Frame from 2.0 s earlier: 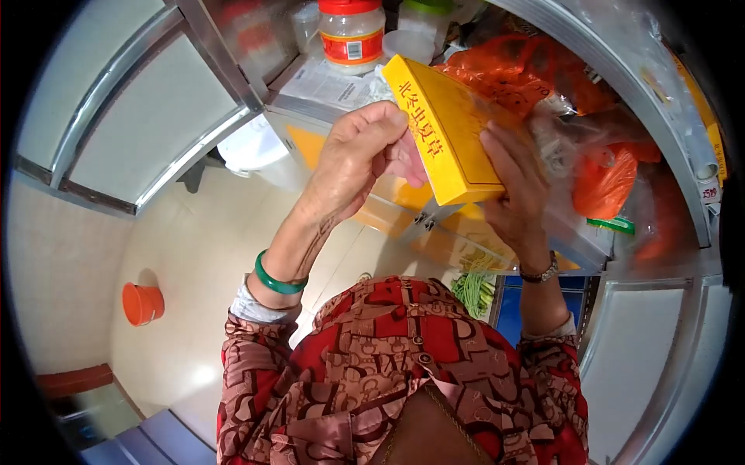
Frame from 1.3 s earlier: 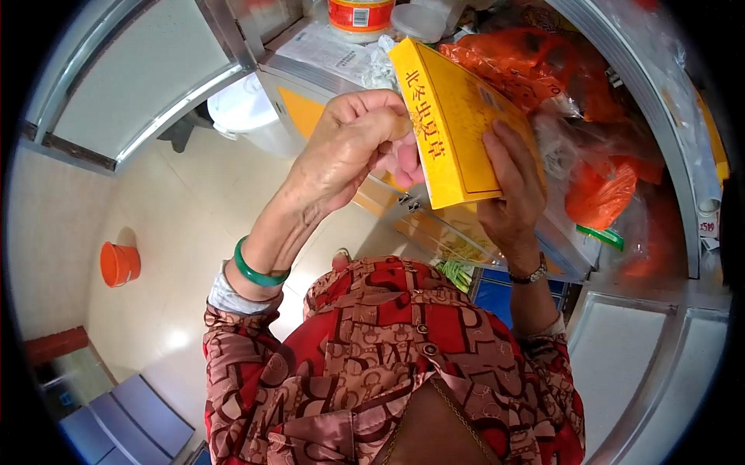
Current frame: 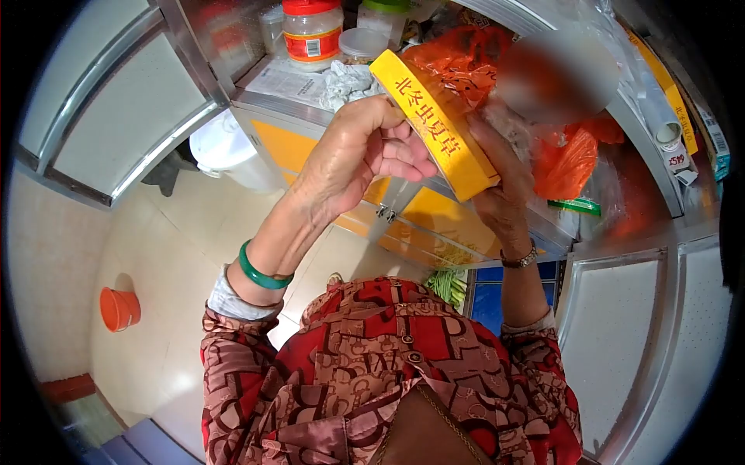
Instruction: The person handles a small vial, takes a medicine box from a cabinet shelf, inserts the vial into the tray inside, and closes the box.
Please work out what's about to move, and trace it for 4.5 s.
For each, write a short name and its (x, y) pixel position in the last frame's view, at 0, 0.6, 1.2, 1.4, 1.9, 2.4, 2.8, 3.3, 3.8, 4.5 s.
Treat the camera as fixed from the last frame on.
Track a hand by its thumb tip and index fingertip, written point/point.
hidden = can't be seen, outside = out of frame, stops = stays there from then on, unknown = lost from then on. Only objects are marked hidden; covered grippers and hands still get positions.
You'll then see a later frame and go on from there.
yellow cordyceps medicine box: (438, 123) (420, 137) (419, 118) (435, 113) (437, 110) (467, 121) (461, 129) (452, 144) (445, 154) (534, 189)
left hand: (396, 106)/(420, 125) (386, 123)/(407, 112) (377, 107)/(376, 101) (397, 123)/(401, 109) (413, 133)/(418, 113) (405, 128)/(398, 116) (403, 126)/(385, 131) (376, 134)/(400, 139) (392, 168)/(394, 184) (499, 127)/(512, 121)
right hand: (459, 168)/(473, 130) (460, 170)/(455, 136) (459, 157)/(455, 123) (468, 154)/(469, 120) (473, 151)/(476, 116) (470, 161)/(474, 121) (462, 163)/(464, 126) (451, 169)/(448, 136) (457, 187)/(459, 158) (532, 210)/(589, 186)

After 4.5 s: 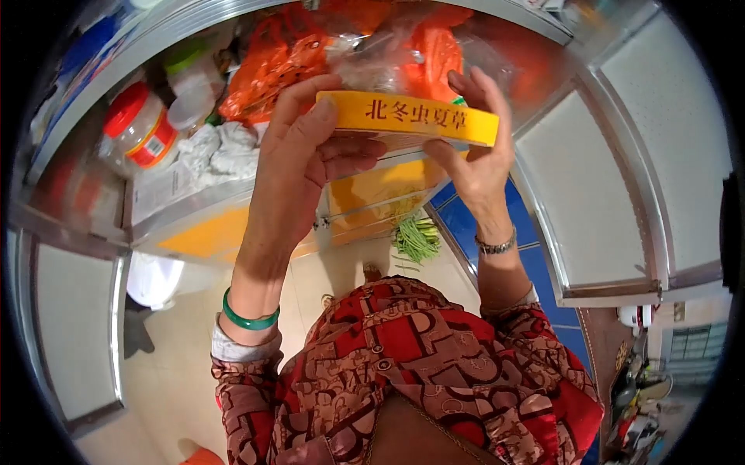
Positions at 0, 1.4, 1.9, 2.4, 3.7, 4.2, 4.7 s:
yellow cordyceps medicine box: (407, 120) (464, 63) (479, 108) (490, 119) (488, 135) (481, 128) (460, 100)
left hand: (323, 99)/(341, 79) (450, 65)/(460, 51) (451, 158)/(502, 91) (452, 167)/(532, 94) (467, 169)/(536, 118) (461, 164)/(533, 107) (415, 121)/(449, 80)
right hand: (424, 136)/(459, 74) (483, 87)/(502, 71) (492, 127)/(526, 101) (504, 143)/(538, 107) (512, 155)/(512, 153) (522, 129)/(526, 122) (516, 94)/(503, 88)

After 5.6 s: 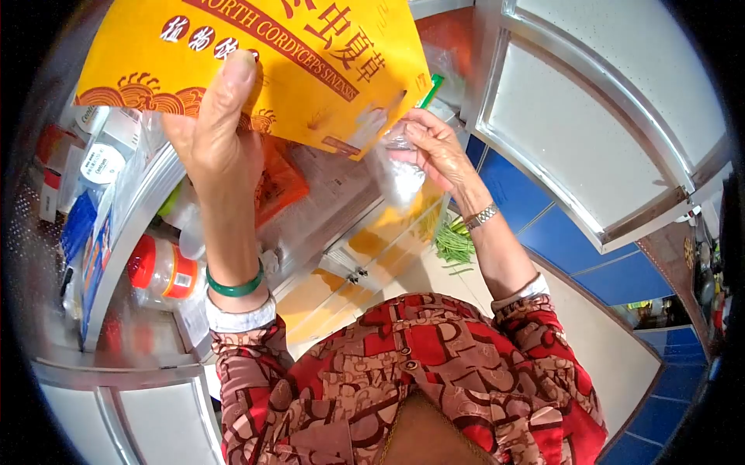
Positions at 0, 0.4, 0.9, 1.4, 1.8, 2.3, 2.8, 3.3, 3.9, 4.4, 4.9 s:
yellow cordyceps medicine box: (265, 60) (218, 92) (171, 144) (195, 168) (148, 198) (195, 88) (254, 66) (260, 85) (264, 79) (262, 64) (350, 151)
small clear plastic bag: (399, 174) (364, 181) (321, 215) hidden hidden hidden hidden hidden hidden hidden hidden
left hand: (229, 74)/(207, 39) (161, 97)/(137, 68) (79, 179)/(79, 148) (32, 253)/(31, 187) unknown
right hand: (407, 131)/(400, 111) (360, 144)/(353, 133) (320, 174)/(306, 139) (335, 142)/(328, 123) (323, 112)/(316, 107) (414, 97)/(373, 85) (441, 95)/(418, 77) (426, 93)/(414, 79) (456, 116)/(418, 90) (464, 126)/(422, 87) (472, 145)/(416, 124)

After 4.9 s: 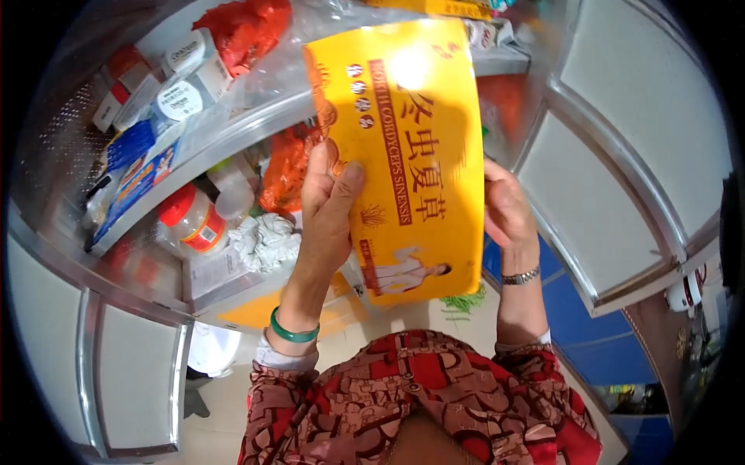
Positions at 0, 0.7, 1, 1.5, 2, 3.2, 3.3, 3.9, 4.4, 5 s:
yellow cordyceps medicine box: (405, 160) (411, 247) (380, 275) (348, 292) (361, 267) (370, 264) (369, 263) (374, 255) (358, 260) (408, 289)
left hand: (358, 162)/(360, 130) (399, 231)/(369, 203) (382, 256)/(354, 223) (350, 283)/(316, 243) (382, 263)/(320, 230) (399, 341)/(330, 249) (401, 344)/(331, 250) (404, 313)/(333, 241) (381, 263)/(307, 215) (366, 256)/(339, 232)
right hand: (494, 181)/(456, 157) (433, 244)/(426, 233) (388, 285)/(380, 260) (352, 311)/(343, 273) (371, 293)/(364, 259) (398, 321)/(358, 217) (397, 325)/(355, 218) (402, 285)/(362, 216) (416, 260)/(383, 228) (434, 285)/(411, 273)

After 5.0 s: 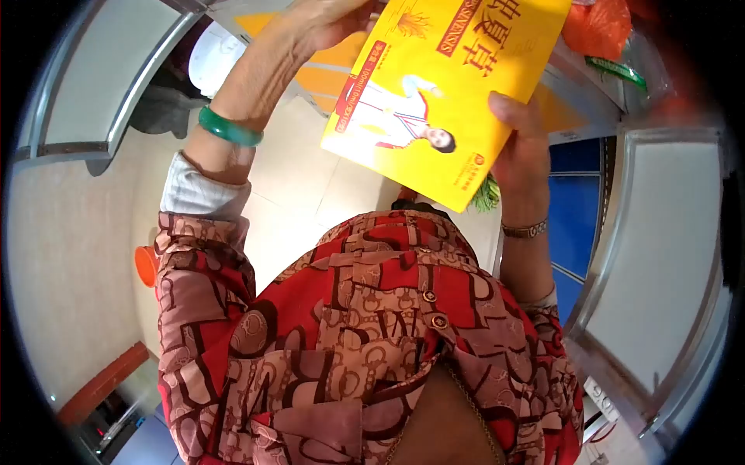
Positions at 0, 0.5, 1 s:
yellow cordyceps medicine box: (454, 72) (318, 204) (321, 227)
left hand: outside (243, 137)/(322, 101) (262, 169)/(332, 138)
right hand: (490, 95)/(473, 64) (365, 191)/(336, 184) (342, 298)/(353, 248)

